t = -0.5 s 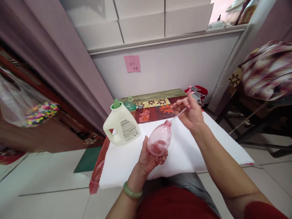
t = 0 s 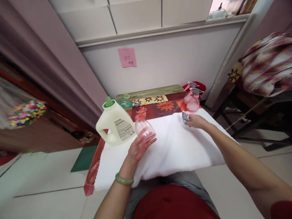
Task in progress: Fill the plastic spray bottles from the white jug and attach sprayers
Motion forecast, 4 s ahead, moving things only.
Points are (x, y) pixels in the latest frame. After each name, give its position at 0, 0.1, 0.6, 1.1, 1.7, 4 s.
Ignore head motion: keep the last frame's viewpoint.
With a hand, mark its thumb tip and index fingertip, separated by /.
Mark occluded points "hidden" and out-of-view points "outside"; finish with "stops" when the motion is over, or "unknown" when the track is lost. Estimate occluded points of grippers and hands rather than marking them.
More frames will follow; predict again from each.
pink translucent spray bottle: (145, 129) (147, 126) (149, 118) (148, 119) (157, 116) (159, 116)
gray and pink trigger sprayer with tube: (187, 118) (188, 120) (197, 120) stops
white jug with green spout: (115, 124) (115, 124) (115, 124) (115, 124) (115, 124) (131, 109)
left hand: (144, 134)/(147, 129) (149, 131)/(147, 127) (154, 123)/(144, 116) (154, 123)/(144, 117) (164, 125)/(153, 116) (108, 136)/(112, 131)
right hand: (186, 116)/(191, 119) (189, 123)/(193, 123) (200, 125)/(198, 119) (199, 124)/(201, 123) (201, 123)/(204, 115) (135, 114)/(141, 104)

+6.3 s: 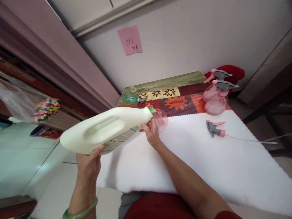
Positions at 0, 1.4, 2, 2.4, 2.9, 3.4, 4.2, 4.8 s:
white jug with green spout: (108, 131) (102, 130) (101, 128) (100, 128) stops
left hand: (106, 143)/(96, 132) (103, 141)/(91, 130) (103, 141)/(90, 127) (102, 140)/(88, 126) stops

